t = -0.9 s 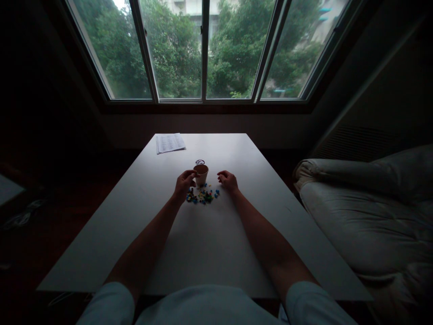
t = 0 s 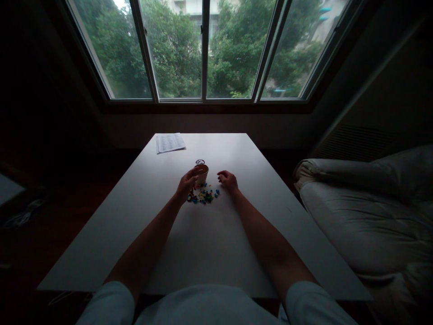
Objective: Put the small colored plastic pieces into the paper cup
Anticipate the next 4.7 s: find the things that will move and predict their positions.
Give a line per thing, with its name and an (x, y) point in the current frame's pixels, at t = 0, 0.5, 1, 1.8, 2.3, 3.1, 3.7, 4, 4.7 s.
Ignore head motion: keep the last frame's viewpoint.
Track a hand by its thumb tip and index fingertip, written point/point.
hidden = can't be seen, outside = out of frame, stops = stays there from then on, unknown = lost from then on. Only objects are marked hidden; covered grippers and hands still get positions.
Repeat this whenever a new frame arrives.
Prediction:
small plastic piece: hidden hidden hidden (201, 192) (201, 188) (200, 176) hidden hidden hidden
left hand: (199, 177)/(200, 168) (199, 184)/(199, 184) (196, 196)/(201, 194) (199, 197)/(202, 195) (200, 192)/(201, 192) (198, 178)/(199, 173) (198, 176)/(198, 166) (195, 173)/(197, 168) (194, 185)/(196, 185)
right hand: (221, 176)/(218, 175) (220, 176)/(218, 175) (221, 176)/(218, 175) (221, 176)/(218, 175) (221, 176)/(217, 175) (220, 176)/(217, 175) (220, 177)/(217, 175) (218, 178)/(217, 179) (212, 196)/(210, 193)

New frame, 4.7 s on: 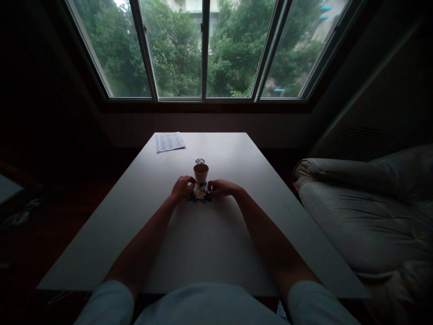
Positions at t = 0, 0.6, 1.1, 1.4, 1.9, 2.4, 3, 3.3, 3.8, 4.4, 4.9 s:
left hand: (194, 185)/(196, 184) (207, 201)/(202, 190) (205, 192)/(203, 193) (208, 198)/(207, 199) (200, 187)/(199, 189) (190, 185)/(190, 178) (196, 187)/(197, 182) (198, 189)/(200, 185) (200, 190)/(202, 186) (195, 186)/(198, 184) (191, 185)/(194, 185)
right hand: (213, 195)/(210, 192) (212, 196)/(209, 193) (209, 183)/(210, 182) (211, 178)/(212, 178) (215, 176)/(214, 175) (213, 184)/(210, 184) (213, 185)/(211, 184) (212, 186)/(210, 184) (212, 186)/(210, 184) (216, 182)/(213, 181) (210, 187)/(209, 185)

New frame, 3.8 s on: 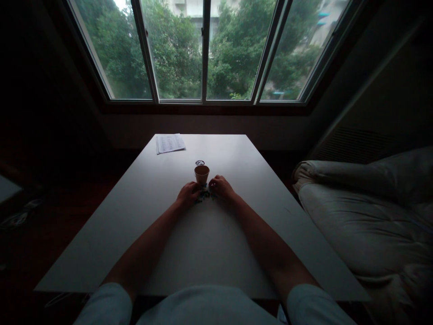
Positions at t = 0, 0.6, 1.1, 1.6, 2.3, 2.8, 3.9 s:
small plastic piece: hidden hidden hidden (208, 186) (213, 176) (206, 169) hidden
left hand: (200, 191)/(202, 188) (195, 188)/(198, 186) (192, 186)/(194, 186) (190, 186)/(190, 185) (190, 183)/(190, 185) (190, 186)/(192, 186) (192, 195)/(193, 189)
right hand: (212, 188)/(210, 186) (216, 184)/(213, 182) (210, 189)/(209, 187) (209, 189)/(208, 186) (214, 176)/(213, 175) (207, 171)/(207, 170) (207, 194)/(206, 194)

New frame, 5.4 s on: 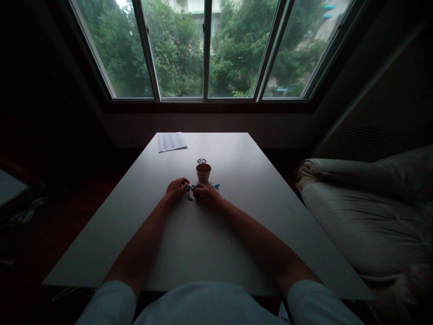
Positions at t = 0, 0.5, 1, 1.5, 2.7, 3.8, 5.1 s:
small plastic piece: (194, 190) (196, 187) (202, 177) (205, 168) hidden hidden hidden
small yellow plastic piece: hidden hidden hidden hidden (209, 188) (210, 185) (209, 169)
left hand: (188, 184)/(189, 184) (190, 185)/(191, 184) (189, 185)/(190, 184) (189, 184)/(190, 184) (186, 183)/(188, 183) (187, 184)/(189, 183) (197, 189)/(199, 190)
right hand: (198, 197)/(195, 197) (199, 190)/(197, 190) (205, 181)/(200, 177) (206, 179)/(205, 167) (209, 191)/(206, 190) (206, 188)/(205, 188) (211, 172)/(208, 167)

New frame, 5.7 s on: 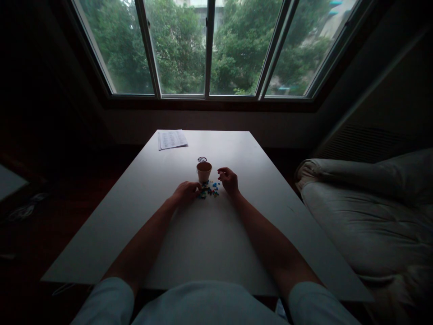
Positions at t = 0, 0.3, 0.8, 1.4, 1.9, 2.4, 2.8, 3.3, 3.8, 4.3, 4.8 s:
small plastic piece: (198, 189) (198, 188) (198, 178) (199, 164) hidden hidden hidden hidden hidden hidden hidden
left hand: (199, 192)/(201, 191) (200, 191)/(201, 191) (199, 179)/(199, 179) (199, 167)/(199, 166) (194, 179)/(196, 178) (195, 180)/(197, 179) stops
right hand: (221, 172)/(218, 172) (222, 173)/(219, 172) (219, 176)/(216, 175) (220, 175)/(216, 175) (216, 179)/(212, 179) (213, 193)/(213, 179) (210, 192)/(210, 177) (215, 186)/(214, 176) (218, 187)/(215, 179) (221, 186)/(218, 183) (220, 186)/(218, 185)

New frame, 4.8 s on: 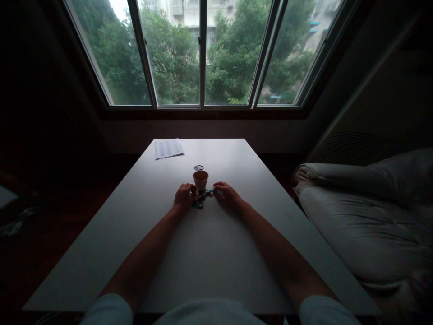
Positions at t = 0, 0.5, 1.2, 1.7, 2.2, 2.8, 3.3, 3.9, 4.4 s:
small blue plastic piece: hidden hidden (216, 192) (216, 192) (216, 192) (214, 191) (214, 191) (206, 174) hidden
left hand: (194, 191)/(196, 191) (199, 193)/(201, 193) (207, 201)/(211, 199) (209, 202)/(210, 203) stops
right hand: (217, 195)/(214, 194) (212, 197)/(211, 196) (221, 191)/(218, 191) (219, 194)/(216, 193) (218, 194)/(216, 193) (216, 195)/(214, 193) (216, 194)/(214, 194) (207, 176)/(207, 176) (211, 174)/(208, 173)

